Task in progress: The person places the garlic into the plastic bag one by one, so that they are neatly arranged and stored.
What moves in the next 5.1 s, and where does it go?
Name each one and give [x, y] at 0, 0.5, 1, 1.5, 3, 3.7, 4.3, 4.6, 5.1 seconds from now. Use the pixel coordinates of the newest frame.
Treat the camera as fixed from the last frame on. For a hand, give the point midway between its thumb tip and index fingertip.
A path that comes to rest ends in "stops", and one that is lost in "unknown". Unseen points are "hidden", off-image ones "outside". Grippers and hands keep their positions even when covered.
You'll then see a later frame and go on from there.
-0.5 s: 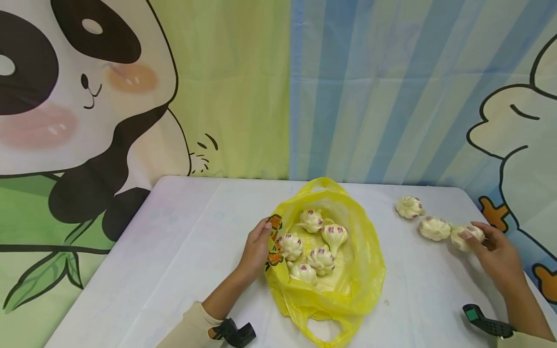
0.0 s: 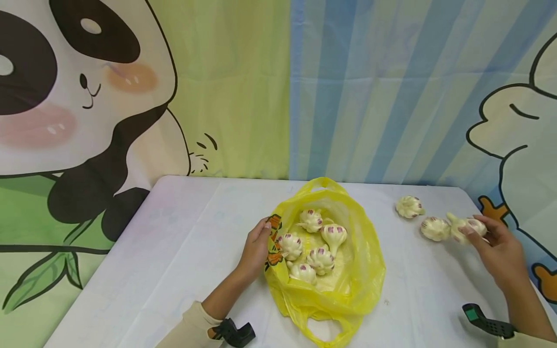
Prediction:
white garlic bulb with purple streaks: [467, 230] [458, 223] [445, 216] [425, 216] [367, 221] [338, 223] [331, 226] [327, 224] [322, 233]
right hand: [468, 222] [459, 216] [442, 212] [422, 215] [365, 220] [335, 222] [325, 224] [321, 223] [314, 232]

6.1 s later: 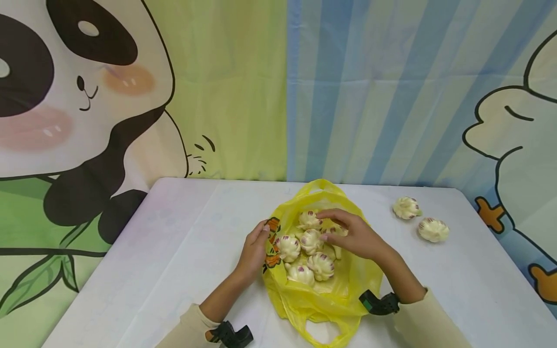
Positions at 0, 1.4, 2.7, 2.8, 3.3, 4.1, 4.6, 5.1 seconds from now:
white garlic bulb with purple streaks: [433, 230] [433, 230] [433, 229] [433, 230] [431, 232] [427, 228] [427, 221] [417, 215]
right hand: [317, 228] [403, 220] [437, 225] [433, 226] [432, 229] [428, 226] [429, 219] [419, 215]

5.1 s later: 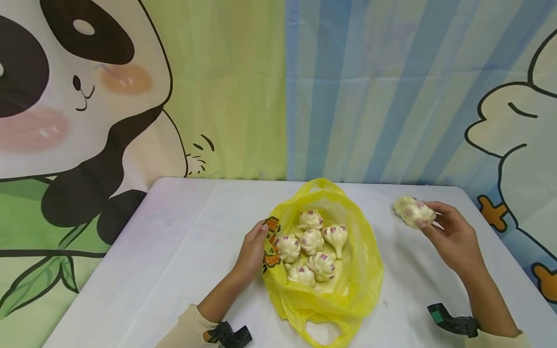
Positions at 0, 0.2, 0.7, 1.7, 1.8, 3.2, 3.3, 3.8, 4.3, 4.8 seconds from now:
white garlic bulb with purple streaks: [419, 215] [412, 211] [393, 205] [333, 212] stops
right hand: [421, 214] [415, 212] [397, 206] [335, 212] [329, 215] [323, 219] [324, 218] [341, 205] [362, 198] [391, 195]

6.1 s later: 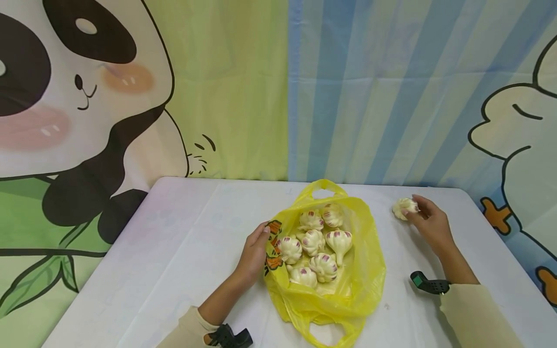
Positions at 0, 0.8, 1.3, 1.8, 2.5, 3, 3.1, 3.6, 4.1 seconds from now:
white garlic bulb with purple streaks: [405, 209] [403, 206] [402, 201] [394, 192] [380, 188] [359, 200] [354, 203] [333, 221] [317, 227]
right hand: [411, 201] [410, 202] [407, 198] [399, 189] [387, 187] [365, 199] [361, 201] [337, 215] [317, 220]

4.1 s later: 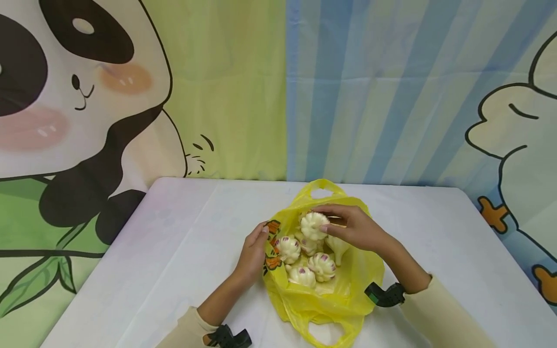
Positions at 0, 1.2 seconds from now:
white garlic bulb with purple streaks: [315, 226] [297, 232]
right hand: [316, 220] [294, 227]

